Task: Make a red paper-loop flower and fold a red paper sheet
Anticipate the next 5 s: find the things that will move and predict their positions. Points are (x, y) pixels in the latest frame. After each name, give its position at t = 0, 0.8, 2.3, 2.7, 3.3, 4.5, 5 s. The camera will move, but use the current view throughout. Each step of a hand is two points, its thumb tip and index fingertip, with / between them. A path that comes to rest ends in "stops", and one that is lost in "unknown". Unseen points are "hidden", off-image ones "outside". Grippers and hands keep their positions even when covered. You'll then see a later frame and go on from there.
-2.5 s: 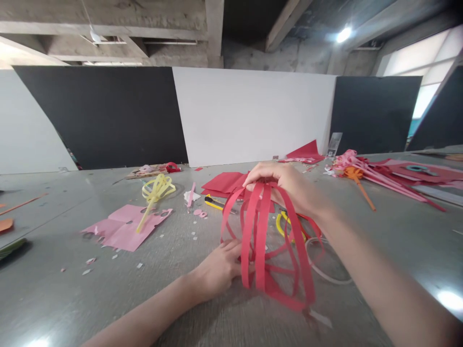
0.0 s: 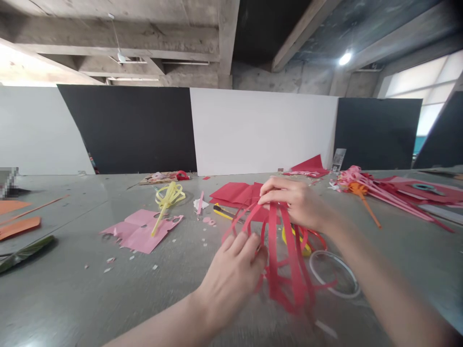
red paper-loop flower: (275, 251) (274, 251) (268, 273) (269, 269) (269, 270) (270, 272) (259, 249)
left hand: (250, 257)/(259, 262) (269, 268)/(266, 277) unknown
right hand: (270, 200)/(260, 208) (274, 196)/(263, 203) outside (276, 323)/(278, 332) (275, 320)/(270, 330) (278, 332)/outside (258, 270)/(253, 275)

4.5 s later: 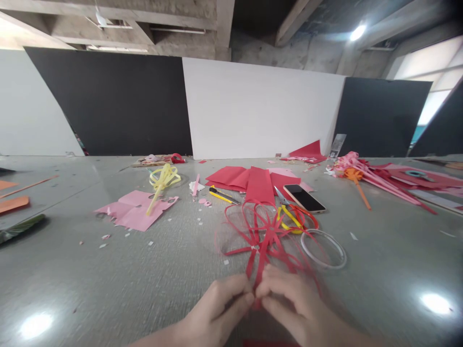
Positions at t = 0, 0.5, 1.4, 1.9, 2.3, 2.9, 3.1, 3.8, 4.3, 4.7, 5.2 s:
red paper-loop flower: (262, 247) (252, 227) (254, 228) (253, 229) (253, 229) (252, 230) (253, 230) (253, 230) (251, 232) (256, 242) (256, 243)
left hand: (255, 293)/(246, 319) (241, 243)/(241, 249) (239, 246)/(246, 250) (241, 246)/(246, 252) (240, 245)/(244, 249) (239, 247)/(248, 250) (241, 249)/(247, 256) (241, 245)/(247, 257) (243, 243)/(247, 251) (244, 244)/(246, 256) (239, 244)/(239, 255)
right hand: (266, 298)/(258, 311) (250, 245)/(245, 250) (249, 250)/(243, 255) (248, 248)/(243, 254) (249, 246)/(244, 253) (253, 245)/(244, 252) (254, 246)/(244, 255) (251, 244)/(243, 250) (252, 242)/(246, 249) stops

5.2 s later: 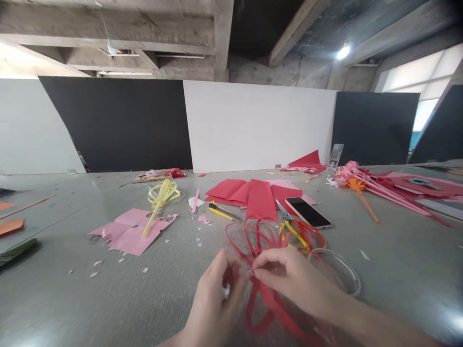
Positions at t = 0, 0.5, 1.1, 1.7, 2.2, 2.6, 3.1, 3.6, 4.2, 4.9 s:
red paper-loop flower: (260, 270) (260, 271) (261, 271) (260, 271) (261, 271) (260, 271) (261, 271) (272, 273) (270, 270) (260, 268)
left hand: (242, 272)/(242, 285) (246, 280)/(254, 290) (248, 279)/(256, 293) (246, 269)/(244, 299) (247, 270)/(243, 299) (246, 276)/(245, 301) (243, 288)/(250, 307) (190, 243)/(208, 240) (256, 277)/(254, 281) (248, 269)/(248, 262)
right hand: (257, 271)/(251, 280) (255, 271)/(251, 280) (257, 271)/(253, 280) (257, 273)/(250, 283) (257, 274)/(253, 284) (256, 272)/(253, 283) (264, 282)/(262, 293) (284, 250)/(281, 260) (287, 263)/(286, 277) (272, 267)/(266, 271)

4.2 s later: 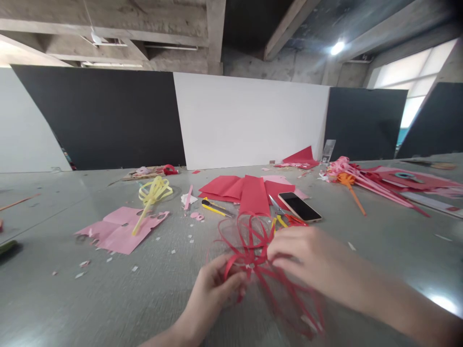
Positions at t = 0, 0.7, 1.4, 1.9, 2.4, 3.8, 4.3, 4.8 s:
red paper-loop flower: (259, 264) (251, 263) (249, 264) (248, 262) (249, 263) (257, 261) (254, 258) (254, 259)
left hand: (245, 272)/(244, 276) (238, 265)/(239, 257) (231, 275)/(241, 273) (232, 272)/(245, 272) (245, 272)/(254, 274) (227, 260)/(231, 267) (237, 270)/(242, 277) (245, 274)/(251, 281)
right hand: (275, 258)/(274, 271) (262, 261)/(257, 265) (258, 262)/(257, 268) (255, 254)/(252, 263) (250, 266)/(250, 265) unknown

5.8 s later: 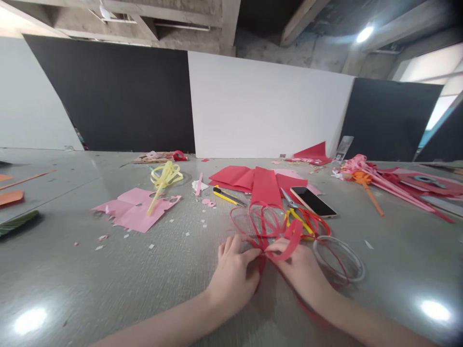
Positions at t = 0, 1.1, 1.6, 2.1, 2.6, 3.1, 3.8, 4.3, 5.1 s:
red paper-loop flower: (268, 243) (267, 245) (267, 245) (268, 243) (272, 246) (279, 253) stops
left hand: (251, 267)/(268, 257) (255, 269)/(267, 261) (255, 269)/(266, 262) (251, 270)/(267, 259) (252, 267)/(268, 261) (242, 245)/(260, 250) (265, 248)/(281, 256) (279, 257)/(279, 272) (278, 260)/(289, 267)
right hand: (272, 252)/(263, 254) (274, 255)/(271, 266) (280, 265)/(269, 263) (288, 261)/(277, 267) (328, 308)/(305, 319) outside (295, 326)/(284, 329) (288, 261)/(287, 266) (287, 260)/(282, 272)

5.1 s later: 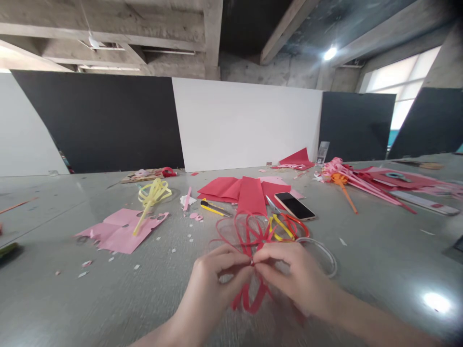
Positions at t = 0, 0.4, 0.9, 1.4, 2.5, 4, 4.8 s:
left hand: (250, 266)/(260, 271) (250, 263)/(258, 278) (252, 267)/(257, 277) (244, 270)/(256, 278) (242, 268)/(254, 267) (243, 265)/(252, 280) (243, 264)/(252, 275)
right hand: (258, 265)/(254, 277) (259, 264)/(254, 276) (259, 269)/(254, 282) (257, 274)/(251, 283) (253, 265)/(247, 269) (255, 268)/(248, 278) (255, 265)/(249, 276)

